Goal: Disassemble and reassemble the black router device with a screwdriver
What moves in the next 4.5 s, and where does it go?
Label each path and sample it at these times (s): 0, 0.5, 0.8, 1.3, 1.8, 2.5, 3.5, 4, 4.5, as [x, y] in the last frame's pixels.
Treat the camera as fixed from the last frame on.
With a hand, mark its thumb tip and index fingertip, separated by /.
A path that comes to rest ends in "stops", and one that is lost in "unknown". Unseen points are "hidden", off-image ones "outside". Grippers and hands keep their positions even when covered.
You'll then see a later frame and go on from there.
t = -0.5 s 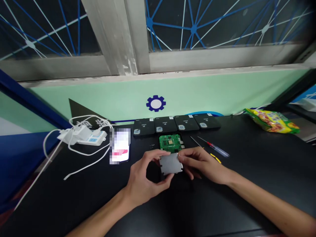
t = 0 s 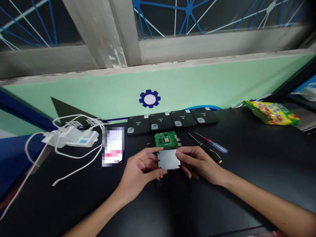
notched gray metal plate: [169, 160] [168, 160] [168, 160] [170, 162] [169, 161] [169, 161] [169, 162] [167, 173] [165, 173]
left hand: [167, 172]/[162, 151] [167, 172]/[162, 152] [167, 173]/[162, 151] [169, 176]/[163, 154] [168, 174]/[163, 153] [168, 173]/[162, 153] [167, 176]/[163, 152] [174, 191]/[173, 161] [173, 185]/[171, 158]
right hand: [176, 154]/[179, 167] [177, 154]/[170, 163] [178, 155]/[172, 165] [179, 155]/[173, 164] [179, 155]/[173, 163] [179, 154]/[171, 154] [180, 156]/[171, 155] [179, 160]/[172, 153] [176, 172]/[169, 170]

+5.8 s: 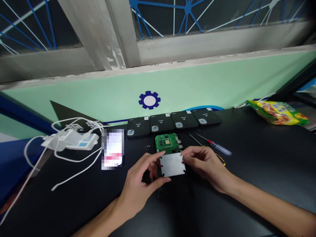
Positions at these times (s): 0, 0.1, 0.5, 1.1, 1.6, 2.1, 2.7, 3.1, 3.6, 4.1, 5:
notched gray metal plate: [172, 165] [172, 164] [171, 163] [182, 164] [178, 180] [177, 179] [176, 176] stops
left hand: [167, 176]/[164, 153] [167, 176]/[164, 153] [167, 174]/[163, 154] [172, 188]/[166, 159] [166, 197]/[165, 169] [171, 199]/[163, 171] stops
right hand: [181, 157]/[179, 161] [181, 157]/[180, 160] [183, 170]/[176, 156] [189, 172]/[178, 155] [176, 196]/[171, 167] [172, 193]/[169, 172] [171, 190]/[168, 170] [171, 189]/[168, 169] [172, 189]/[168, 169] [171, 191]/[168, 171] [172, 188]/[168, 173]

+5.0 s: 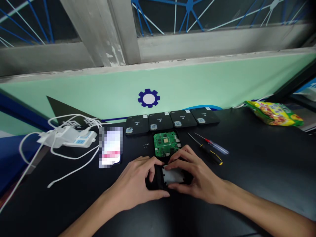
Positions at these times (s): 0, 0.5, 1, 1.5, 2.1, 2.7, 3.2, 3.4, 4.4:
black and yellow screwdriver: [204, 147] [204, 147] [204, 147] [204, 147] [204, 147] [202, 146] [201, 148] [201, 149] [196, 140]
tiny screw: hidden hidden hidden hidden hidden [144, 144] [143, 148] [142, 150] [150, 149]
left hand: [167, 194]/[162, 169] [150, 158]/[150, 152] [144, 149]/[147, 144] [145, 148]/[149, 149] [144, 150]/[149, 152] [141, 145]/[142, 147] [142, 148]/[140, 149] [141, 151]/[142, 148] [150, 149]/[148, 156]
right hand: [169, 186]/[166, 171] [170, 185]/[166, 172] [169, 185]/[166, 174] [169, 185]/[167, 174] [190, 142]/[188, 142] [198, 141]/[198, 140] [197, 142]/[196, 140] [197, 143]/[197, 139] [196, 137]/[194, 141]

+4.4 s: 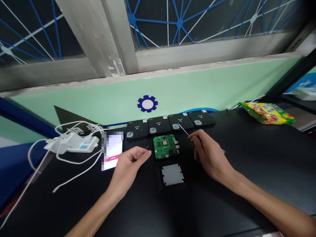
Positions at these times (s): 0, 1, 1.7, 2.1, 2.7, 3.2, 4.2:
black and yellow screwdriver: [193, 142] [183, 154] [183, 153] [183, 154] [183, 154] [179, 152] [199, 148]
tiny screw: [150, 151] [158, 160] [159, 158] [159, 159] [158, 160] [157, 159] [190, 179]
left hand: [150, 152]/[148, 159] [157, 158]/[156, 158] [158, 161]/[157, 160] [157, 160]/[157, 160] [157, 159]/[157, 161] [157, 159]/[155, 159] [150, 167]/[150, 157]
right hand: [193, 139]/[191, 143] [183, 151]/[187, 151] [184, 151]/[188, 151] [184, 152]/[189, 153] [190, 154]/[188, 153] [185, 150]/[180, 148] [205, 122]/[197, 131]

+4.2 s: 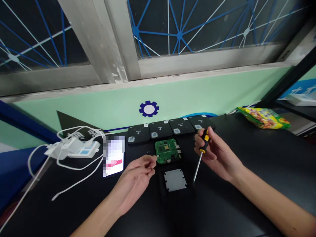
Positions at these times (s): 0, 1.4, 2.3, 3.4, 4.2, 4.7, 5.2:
black and yellow screwdriver: [202, 152] [189, 152] [195, 141] [194, 151] [190, 153] [188, 154] [187, 155]
tiny screw: [194, 183] [186, 181] [185, 166] [184, 177] [183, 166] stops
left hand: [153, 172]/[154, 161] [155, 161]/[161, 156] [151, 157]/[155, 150] [155, 169]/[145, 185] [163, 175]/[159, 174] [167, 183]/[166, 171] [169, 187]/[168, 171]
right hand: [207, 127]/[199, 136] [189, 130]/[186, 138] [203, 122]/[195, 125] [199, 135]/[191, 137] [190, 153]/[181, 142] [187, 155]/[178, 146] [187, 159]/[180, 152]

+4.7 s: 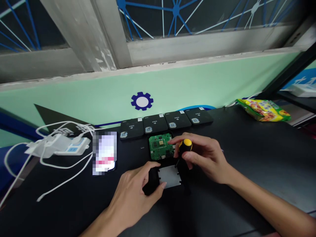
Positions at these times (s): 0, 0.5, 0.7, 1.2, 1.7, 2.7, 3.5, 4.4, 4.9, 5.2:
black and yellow screwdriver: [182, 153] [181, 154] [185, 153] [188, 152] [185, 151] [185, 158] [186, 155] [187, 156] [187, 156] [186, 154]
left hand: [160, 181]/[160, 168] [163, 185]/[162, 168] [163, 187]/[162, 168] [164, 190]/[164, 168] stops
right hand: [181, 154]/[171, 143] [181, 159]/[173, 150] [181, 156]/[182, 152] [199, 139]/[185, 159] [192, 147]/[184, 149] [196, 161]/[187, 154] [195, 154]/[187, 150] [197, 152]/[183, 149] [197, 144]/[188, 157] [195, 145]/[186, 147]

